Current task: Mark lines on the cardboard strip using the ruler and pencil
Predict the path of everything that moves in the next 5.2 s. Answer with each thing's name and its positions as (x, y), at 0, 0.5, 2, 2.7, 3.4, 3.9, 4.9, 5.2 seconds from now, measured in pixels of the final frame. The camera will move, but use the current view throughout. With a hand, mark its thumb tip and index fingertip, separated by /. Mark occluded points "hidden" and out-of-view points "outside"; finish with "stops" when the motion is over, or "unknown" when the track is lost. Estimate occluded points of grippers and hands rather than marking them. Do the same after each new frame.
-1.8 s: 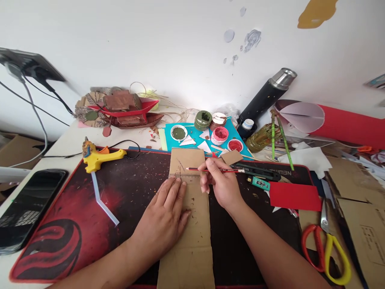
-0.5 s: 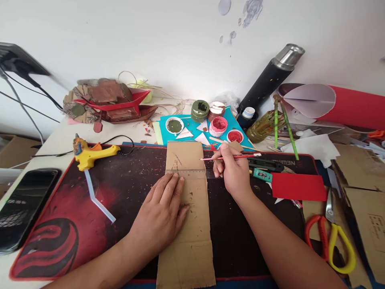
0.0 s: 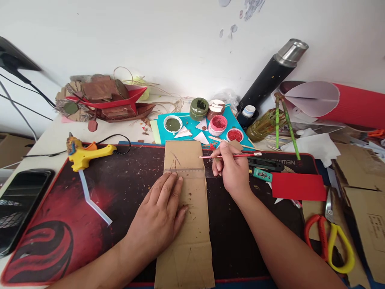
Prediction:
right hand: (220, 138)/(213, 158) (217, 141)/(210, 159) (214, 140)/(209, 159) (215, 140)/(209, 159) (217, 144)/(212, 165) stops

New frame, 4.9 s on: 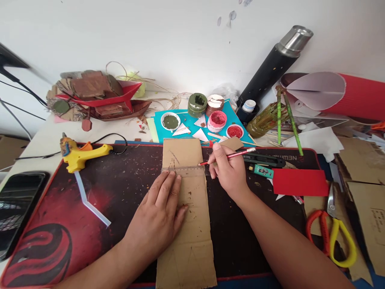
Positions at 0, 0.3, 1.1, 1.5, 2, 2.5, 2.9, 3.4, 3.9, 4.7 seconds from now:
clear plastic ruler: (192, 172) (193, 172) (192, 172) (192, 172) (192, 171) (192, 171) (193, 172) (193, 172) (192, 174) (192, 186)
left hand: (183, 202)/(183, 174) (183, 203)/(183, 174) (183, 202)/(184, 173) (183, 202)/(182, 175) (183, 202)/(182, 176) (184, 202)/(183, 174) (184, 202)/(183, 174) (184, 202)/(182, 176) (184, 202)/(183, 177) (185, 208)/(190, 192)

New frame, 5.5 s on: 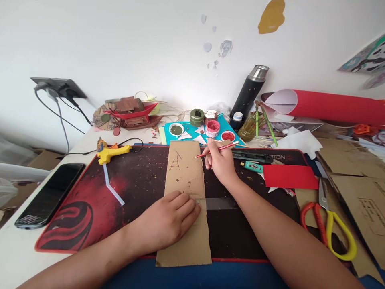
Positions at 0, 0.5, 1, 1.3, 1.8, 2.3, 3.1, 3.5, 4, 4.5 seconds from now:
clear plastic ruler: (206, 204) (207, 203) (202, 203) (196, 200) (193, 200) (188, 208) (186, 206) (189, 209) (182, 215) (181, 210)
left hand: (193, 215)/(199, 208) (187, 218)/(198, 205) (176, 214)/(189, 203) (170, 213)/(184, 201) (166, 210)/(182, 197) (168, 208)/(181, 198) (171, 208)/(181, 197) (173, 209)/(184, 199) (174, 208)/(180, 203) (171, 201)/(174, 192)

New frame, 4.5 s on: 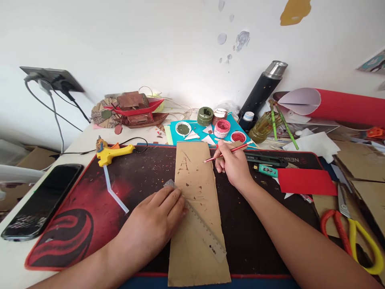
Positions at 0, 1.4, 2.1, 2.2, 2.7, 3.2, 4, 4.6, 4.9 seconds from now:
clear plastic ruler: (194, 218) (202, 220) (191, 219) (190, 217) (185, 209) (187, 209) (192, 202) stops
long brown cardboard strip: (196, 205) (196, 205) (196, 205) (196, 205) (196, 205) (196, 205) (202, 196) stops
left hand: (183, 208)/(185, 198) (186, 213)/(193, 204) (180, 204)/(186, 197) (177, 204)/(186, 196) (180, 200)/(186, 189) (179, 210)/(185, 188) (187, 210)/(189, 181) stops
right hand: (218, 138)/(216, 158) (215, 137)/(215, 157) (214, 139)/(212, 158) (214, 139)/(212, 158) (214, 139)/(213, 158) (220, 138)/(215, 157) (224, 141)/(217, 161) (220, 143)/(215, 163) (215, 145)/(213, 165)

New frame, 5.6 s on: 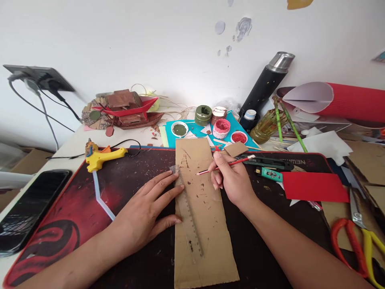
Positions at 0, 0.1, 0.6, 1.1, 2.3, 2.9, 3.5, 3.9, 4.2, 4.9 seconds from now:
red pencil: (226, 165) (226, 164) (232, 163) (237, 160) (238, 159) (241, 158) (238, 160) (237, 160) (241, 157) (244, 160)
clear plastic ruler: (185, 212) (186, 212) (186, 212) (186, 211) (183, 212) (209, 222) (214, 228) (216, 210) (214, 197) (206, 175)
left hand: (180, 218)/(184, 186) (181, 218)/(184, 186) (180, 218)/(184, 186) (180, 217)/(184, 186) (177, 217)/(182, 190) (197, 238)/(198, 205) (197, 225)/(200, 207) (198, 221)/(198, 198) (198, 211)/(199, 189) (193, 196)/(196, 175)
right hand: (214, 150)/(210, 170) (214, 150)/(210, 170) (221, 146)/(216, 168) (227, 143)/(220, 165) (228, 142)/(221, 164) (232, 141)/(224, 161) (227, 143)/(219, 165) (226, 144)/(218, 166) (232, 140)/(225, 162) (232, 142)/(224, 166)

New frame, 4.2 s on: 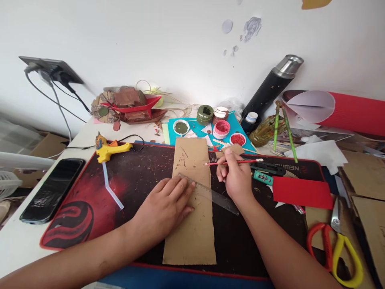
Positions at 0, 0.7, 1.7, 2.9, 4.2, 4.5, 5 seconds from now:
red pencil: (233, 162) (234, 166) (232, 158) (230, 159) (227, 156) stops
clear plastic ruler: (207, 193) (202, 173) (200, 167) stops
left hand: (191, 204)/(194, 185) (188, 191)/(193, 173) (189, 190)/(190, 170) stops
right hand: (226, 146)/(219, 164) (225, 149)/(217, 168) (223, 143)/(215, 159) (220, 145)/(212, 161) (218, 142)/(211, 159) stops

